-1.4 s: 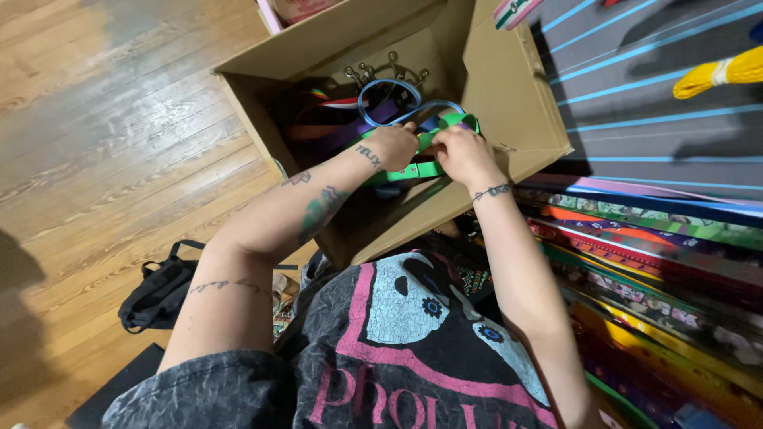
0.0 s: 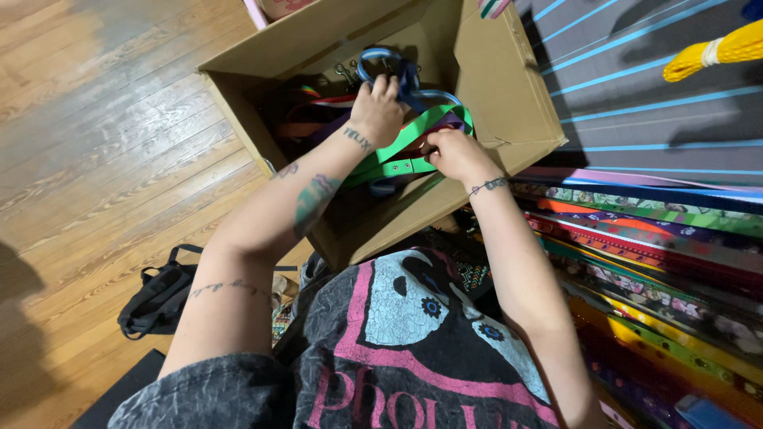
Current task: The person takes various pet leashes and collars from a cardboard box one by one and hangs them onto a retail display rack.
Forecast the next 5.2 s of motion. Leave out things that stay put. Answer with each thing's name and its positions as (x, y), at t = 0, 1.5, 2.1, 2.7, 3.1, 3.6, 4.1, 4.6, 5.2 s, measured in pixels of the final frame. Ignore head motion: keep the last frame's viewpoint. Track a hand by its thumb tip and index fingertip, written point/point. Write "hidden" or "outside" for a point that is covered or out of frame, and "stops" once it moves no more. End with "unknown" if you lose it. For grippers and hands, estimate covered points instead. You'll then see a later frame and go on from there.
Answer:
navy blue leash: (409, 86) (432, 70) (432, 70) (433, 65) (431, 67) (432, 66) (437, 69) (462, 71) (441, 87)
bright green leash: (415, 133) (423, 132) (449, 111) (459, 116) (431, 118) (491, 91) (474, 78) (414, 137) (414, 137)
light blue and white striped leash: (387, 74) (404, 61) stops
left hand: (397, 116)/(403, 104) (451, 113)/(449, 111) (450, 100)/(445, 106) (434, 98)/(443, 87) (443, 112)/(441, 109) (451, 95)/(441, 102) (449, 98)/(444, 98) (487, 77)/(478, 77) (463, 132)/(440, 67)
right hand: (434, 154)/(430, 151) (428, 155)/(422, 155) (427, 160)/(419, 162) (426, 162)/(420, 162) (428, 152)/(423, 152) (443, 160)/(430, 160) (433, 157)/(425, 154) (423, 140)/(429, 131) (431, 123)/(442, 133)

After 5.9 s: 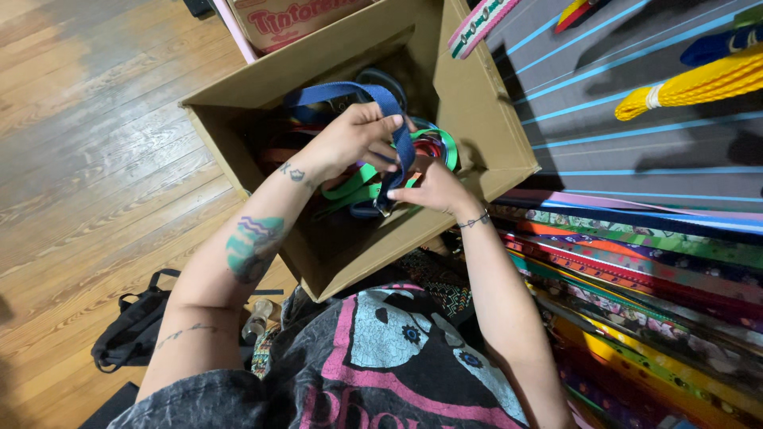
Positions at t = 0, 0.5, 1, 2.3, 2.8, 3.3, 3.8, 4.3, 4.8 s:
navy blue leash: (396, 125) (403, 134) (424, 144) (395, 143) (449, 171) (534, 192) (711, 257) outside outside
left hand: (408, 118)/(404, 134) (410, 177)/(391, 154) (413, 194)/(408, 177) (415, 178)/(435, 170) (488, 238)/(486, 240) (625, 357)/(703, 353) outside outside outside
right hand: (391, 191)/(390, 176) (403, 150)/(398, 159) (430, 129)/(420, 140) (409, 213)/(405, 204) (496, 223)/(511, 209) (667, 333)/(687, 341) outside unknown

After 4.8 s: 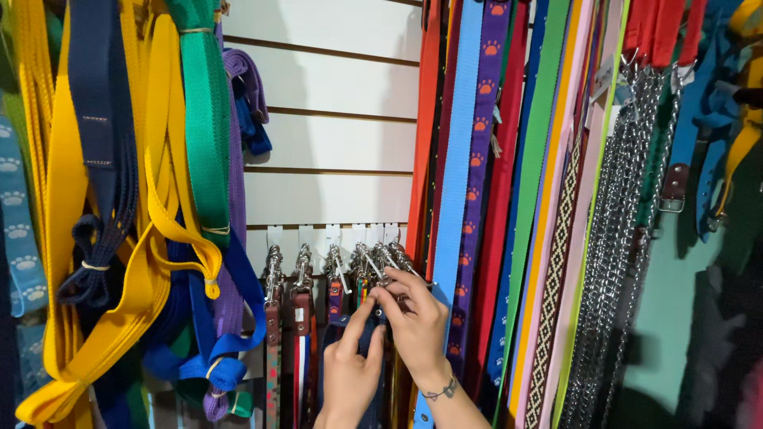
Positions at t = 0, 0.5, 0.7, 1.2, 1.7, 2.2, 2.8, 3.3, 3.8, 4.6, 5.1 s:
navy blue leash: (372, 334) (377, 358) (382, 332) (370, 327) outside stops
left hand: (380, 332)/(372, 300) (382, 340)/(372, 299) (382, 348)/(370, 312) (363, 346)/(366, 314) outside outside outside outside outside outside outside
right hand: (378, 291)/(387, 272) (377, 298)/(381, 288) (381, 309)/(381, 287) (373, 319)/(363, 296) (330, 413)/(319, 391) outside outside outside outside outside outside

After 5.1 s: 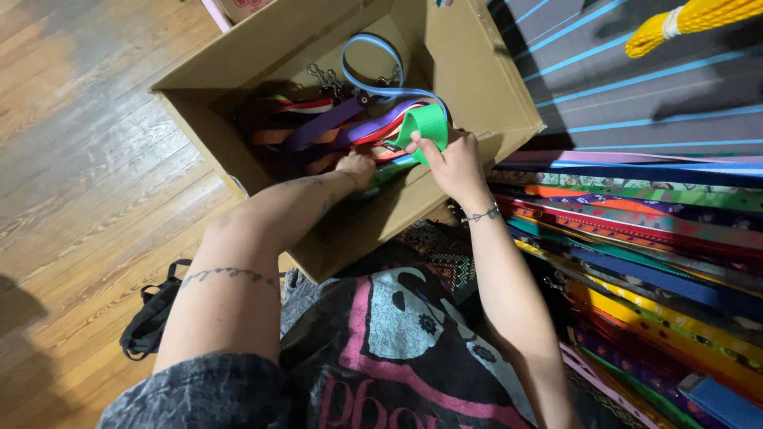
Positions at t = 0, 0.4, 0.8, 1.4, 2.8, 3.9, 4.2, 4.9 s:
bright green leash: (423, 131) (407, 148) (390, 150) (396, 138) (586, 159) outside outside outside
left hand: (377, 178)/(369, 169) (384, 153)/(381, 160) (394, 127)/(388, 126) (393, 195)/(406, 193) (659, 328)/(729, 318) outside outside outside
right hand: (416, 131)/(415, 135) (420, 156)/(418, 136) (407, 188)/(386, 177) (407, 115)/(409, 127) (674, 289)/(748, 288) unknown

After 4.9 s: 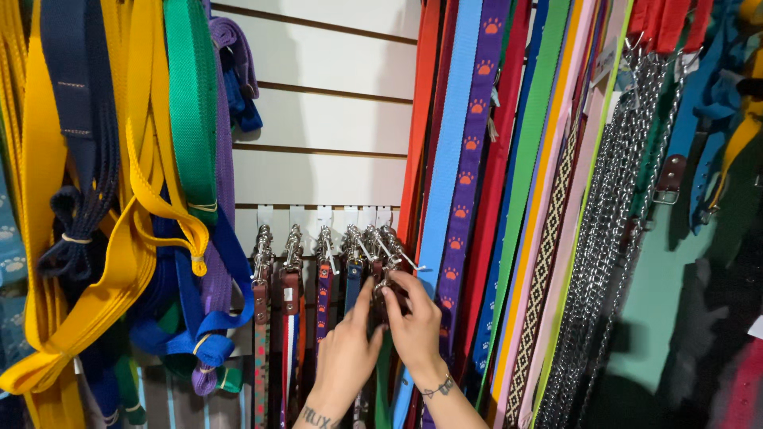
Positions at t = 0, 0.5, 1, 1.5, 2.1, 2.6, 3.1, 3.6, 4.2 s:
bright green leash: (384, 363) (359, 401) (362, 420) outside stops
left hand: (384, 331)/(370, 282) (370, 315)/(375, 280) (349, 372)/(359, 334) outside outside outside outside outside outside
right hand: (386, 290)/(393, 272) (387, 293)/(376, 269) (365, 342)/(356, 310) outside outside outside outside outside outside

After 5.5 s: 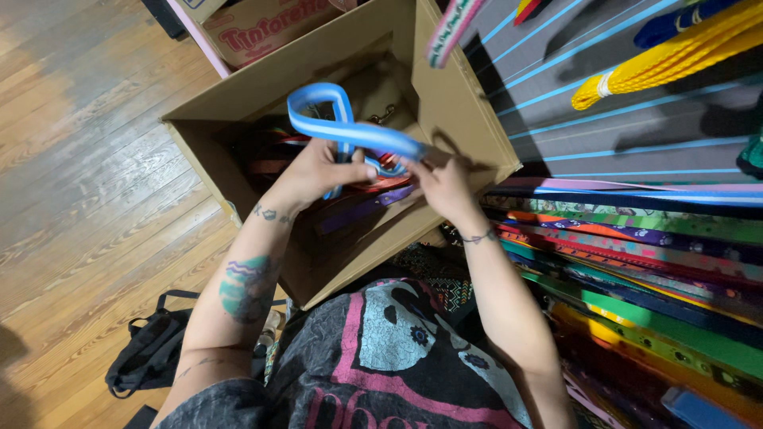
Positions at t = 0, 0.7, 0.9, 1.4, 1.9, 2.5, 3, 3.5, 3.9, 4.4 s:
light blue and white striped leash: (342, 131) (356, 152) (347, 144) (333, 156) (372, 165) (610, 232) outside outside outside outside
left hand: (379, 169)/(380, 140) (377, 149)/(387, 157) (360, 150)/(377, 149) (371, 186)/(357, 150) (413, 191)/(414, 176) (609, 280)/(693, 244) outside outside outside outside
right hand: (407, 162)/(400, 152) (382, 214)/(374, 193) (370, 208)/(372, 199) (396, 192)/(392, 183) (444, 173)/(447, 154) (676, 239)/(733, 242) outside unknown

